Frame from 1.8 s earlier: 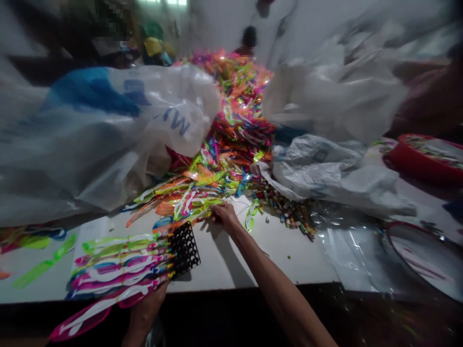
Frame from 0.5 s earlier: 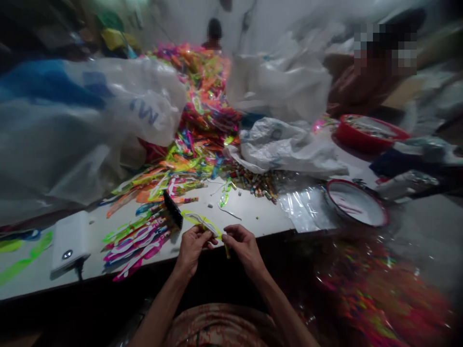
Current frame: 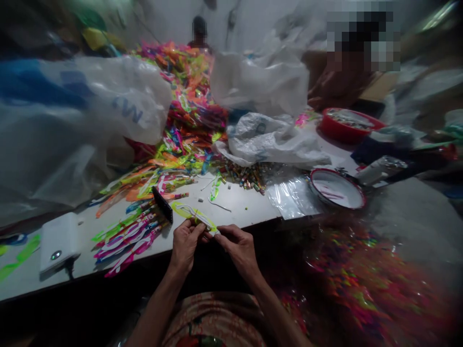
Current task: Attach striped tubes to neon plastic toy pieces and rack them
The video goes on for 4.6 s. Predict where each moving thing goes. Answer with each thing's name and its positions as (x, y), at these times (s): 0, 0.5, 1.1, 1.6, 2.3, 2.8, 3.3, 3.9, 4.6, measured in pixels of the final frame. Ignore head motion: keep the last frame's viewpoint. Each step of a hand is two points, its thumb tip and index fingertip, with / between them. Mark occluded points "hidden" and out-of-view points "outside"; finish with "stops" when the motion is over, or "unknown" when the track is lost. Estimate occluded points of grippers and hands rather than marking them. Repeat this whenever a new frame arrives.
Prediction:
black perforated rack: (162, 204) (162, 204) (162, 204) (162, 204) (162, 204) (162, 204) (162, 204) (155, 217) (143, 227)
neon yellow toy piece: (195, 217) (198, 218) (197, 219) (195, 220) (191, 221) (189, 223) (142, 190) (164, 202) (149, 210)
left hand: (208, 222)/(204, 221) (212, 226)/(209, 224) (211, 227)/(208, 226) (207, 228)/(204, 226) (203, 231)/(203, 232) (197, 231)/(197, 234) (168, 236)/(175, 237) (143, 234)/(142, 238) (135, 247)/(137, 249)
right hand: (217, 236)/(215, 231) (224, 240)/(224, 237) (224, 241)/(223, 238) (218, 243)/(216, 240) (208, 243)/(204, 247) (201, 243)/(203, 244) (162, 202)/(164, 203) (177, 216)/(182, 220) (161, 222)/(165, 224)

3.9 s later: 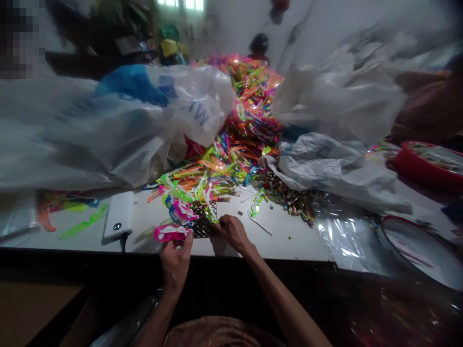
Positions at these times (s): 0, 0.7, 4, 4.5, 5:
black perforated rack: (202, 219) (186, 224) (204, 218) (206, 216) (201, 214)
neon yellow toy piece: (208, 205) (194, 209) hidden hidden hidden
blue toy piece: hidden hidden (252, 193) (231, 212) (232, 188)
left hand: (191, 234)/(188, 236) (178, 242)/(177, 244) (177, 205)/(173, 184) (181, 202)/(186, 198) (180, 200)/(189, 196)
right hand: (218, 223)/(222, 228) (203, 225)/(205, 227) (259, 205)/(259, 203) (247, 201)/(245, 196) (229, 209)/(228, 210)

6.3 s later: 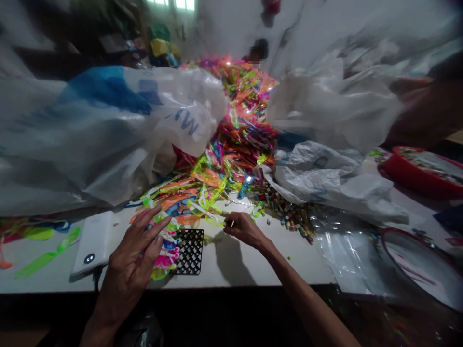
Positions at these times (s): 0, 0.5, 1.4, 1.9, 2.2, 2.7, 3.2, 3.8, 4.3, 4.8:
black perforated rack: (188, 252) (188, 252) (187, 251) (186, 246) (185, 244) (183, 247) (185, 248) (179, 247) (179, 244) (176, 248)
neon yellow toy piece: (205, 212) (192, 210) hidden hidden hidden hidden hidden hidden hidden hidden
neon yellow toy piece: hidden hidden (201, 169) (204, 198) (196, 205) hidden hidden hidden hidden hidden
orange toy piece: hidden hidden hidden hidden hidden (192, 218) (193, 215) (198, 231) (205, 222) (173, 232)
left hand: (161, 240)/(173, 219) (161, 238)/(172, 220) (165, 238)/(172, 211) (163, 237)/(171, 210) (162, 239)/(170, 211) (158, 241)/(166, 214) (160, 237)/(168, 211) (158, 236)/(169, 213) (157, 236)/(168, 213) (162, 237)/(172, 211)
right hand: (227, 228)/(226, 229) (188, 231)/(192, 234) (209, 185)/(201, 185) (196, 220)/(195, 222) (193, 227)/(192, 229) (210, 214)/(204, 214) (219, 228)/(218, 229) (189, 257)/(191, 260) (190, 248)/(190, 251) (187, 235)/(184, 236)

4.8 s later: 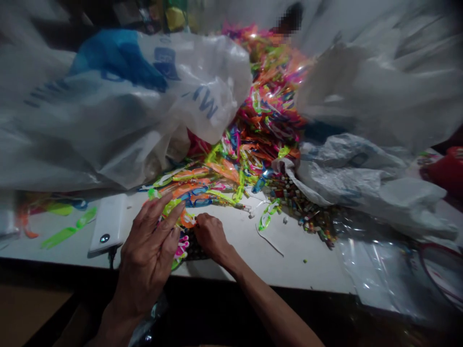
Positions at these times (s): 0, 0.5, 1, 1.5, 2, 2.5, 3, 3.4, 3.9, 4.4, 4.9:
blue toy piece: (195, 194) (198, 198) (213, 208) (217, 207) (210, 212) hidden hidden hidden hidden hidden hidden
blue toy piece: (200, 202) hidden hidden hidden hidden (222, 200) (217, 194) (213, 217) (196, 219) hidden hidden
left hand: (177, 230)/(189, 203) (176, 230)/(189, 204) (176, 229)/(188, 206) (175, 230)/(188, 205) (175, 229)/(187, 203) (181, 229)/(193, 209) (176, 230)/(190, 209) (175, 229)/(189, 209) (178, 230)/(189, 205) (179, 230)/(191, 216) (175, 231)/(186, 215)
right hand: (199, 226)/(196, 226) (222, 204)/(214, 198) (227, 233)/(228, 235) (206, 235)/(208, 232) (200, 230)/(198, 231) (231, 193)/(222, 190) (220, 214)/(219, 214) (199, 240)/(200, 215) (198, 240)/(195, 209) (218, 199)/(211, 195) (223, 202)/(216, 192)

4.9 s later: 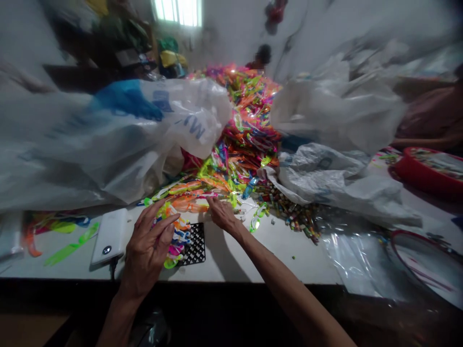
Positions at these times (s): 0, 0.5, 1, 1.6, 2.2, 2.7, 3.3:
black perforated rack: (193, 243) (194, 242) (193, 241) (190, 231) (194, 243) (195, 239) (193, 239)
neon yellow toy piece: hidden (221, 204) (205, 210) (181, 229) hidden hidden hidden
pink toy piece: hidden hidden hidden (206, 197) (206, 197) (207, 195) (215, 210)
left hand: (172, 227)/(181, 215) (172, 227)/(181, 215) (173, 227)/(182, 215) (181, 228)/(183, 210) (177, 226)/(182, 217) stops
right hand: (215, 208)/(208, 201) (233, 219)/(231, 216) (210, 236)/(211, 241) (195, 255)/(189, 228) (215, 213)/(211, 214) (215, 203)/(215, 201) (239, 223)/(236, 221)

